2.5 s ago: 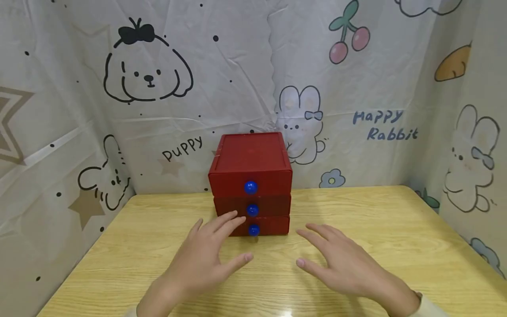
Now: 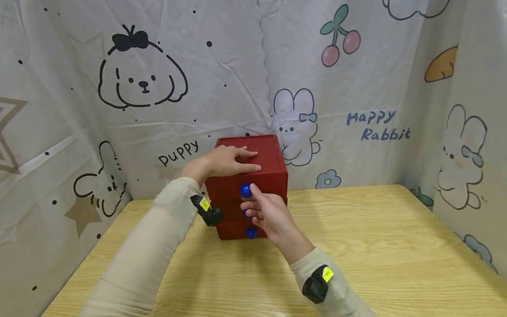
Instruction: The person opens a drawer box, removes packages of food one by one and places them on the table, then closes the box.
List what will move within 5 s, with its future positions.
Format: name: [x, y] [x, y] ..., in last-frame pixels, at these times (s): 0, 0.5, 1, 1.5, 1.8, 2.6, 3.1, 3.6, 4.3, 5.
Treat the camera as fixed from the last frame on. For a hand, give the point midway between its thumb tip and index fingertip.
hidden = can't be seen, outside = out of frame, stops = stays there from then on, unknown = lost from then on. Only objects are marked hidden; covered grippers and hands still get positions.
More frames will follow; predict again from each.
red drawer with blue knob: [246, 184] [247, 186] [246, 189] [246, 191] [247, 193] [247, 195] [247, 197] [247, 199] [248, 204] [248, 208]
right hand: [247, 191] [247, 195] [247, 198] [247, 201] [247, 202] [248, 205] [248, 209] [247, 211] [249, 216] [248, 220]

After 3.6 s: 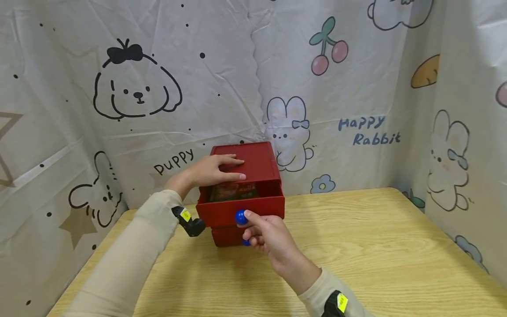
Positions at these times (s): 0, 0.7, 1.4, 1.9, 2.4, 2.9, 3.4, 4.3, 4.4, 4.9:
red drawer with blue knob: [241, 205] [242, 210] [242, 214] [242, 215] [243, 216] [243, 218] [242, 224] [242, 231] [242, 232] [242, 235]
right hand: [242, 217] [243, 222] [242, 226] [243, 228] [244, 228] [244, 230] [243, 236] [244, 245] [244, 246] [245, 250]

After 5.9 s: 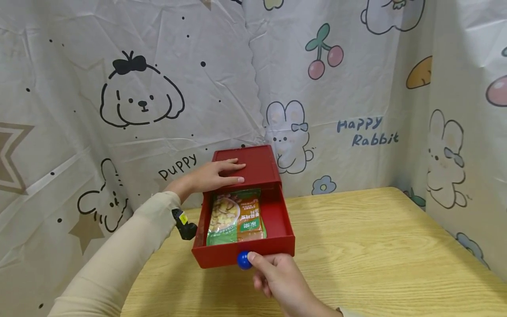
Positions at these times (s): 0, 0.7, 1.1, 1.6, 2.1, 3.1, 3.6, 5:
green and orange food packet: [236, 217] [236, 217] [236, 217] [236, 217] [236, 217] [236, 217] [225, 220] [233, 217]
right hand: [247, 261] [247, 265] [250, 269] [264, 263] [236, 207] [215, 208] [217, 221] [221, 221]

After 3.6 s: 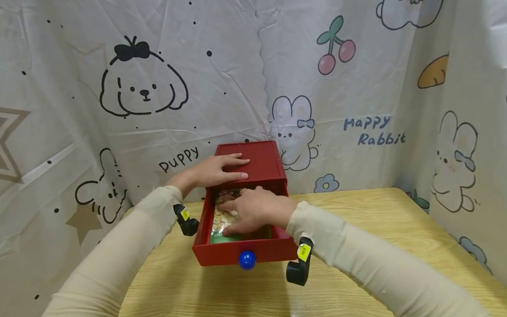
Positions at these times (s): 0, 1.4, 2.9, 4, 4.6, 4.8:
green and orange food packet: [233, 220] [241, 217] [246, 214] [260, 215] [274, 203] [279, 198]
right hand: [220, 219] [225, 218] [224, 205] [237, 207] [251, 194] [255, 189]

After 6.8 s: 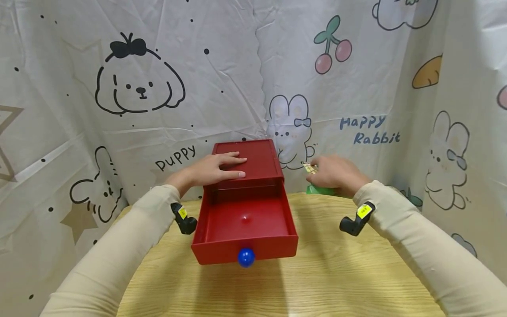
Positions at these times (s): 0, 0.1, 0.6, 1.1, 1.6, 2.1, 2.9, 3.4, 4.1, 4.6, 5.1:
green and orange food packet: [322, 180] [323, 183] [322, 195] [321, 210] [323, 218] [324, 220] [334, 218] stops
right hand: [307, 172] [309, 175] [313, 186] [314, 201] [313, 210] [311, 212] [314, 201] [312, 194] [302, 183] [284, 178] [247, 200]

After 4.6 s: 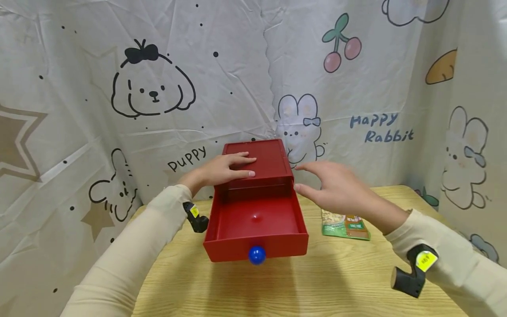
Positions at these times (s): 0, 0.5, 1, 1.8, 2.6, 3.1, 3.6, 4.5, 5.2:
red drawer with blue knob: [256, 242] [256, 242] [256, 242] [256, 242] [255, 242] [256, 238] [256, 233] [256, 221] [255, 216]
right hand: [293, 177] [257, 198] [244, 220] [248, 264] [252, 264] [252, 253] [252, 250] [252, 237] [251, 233]

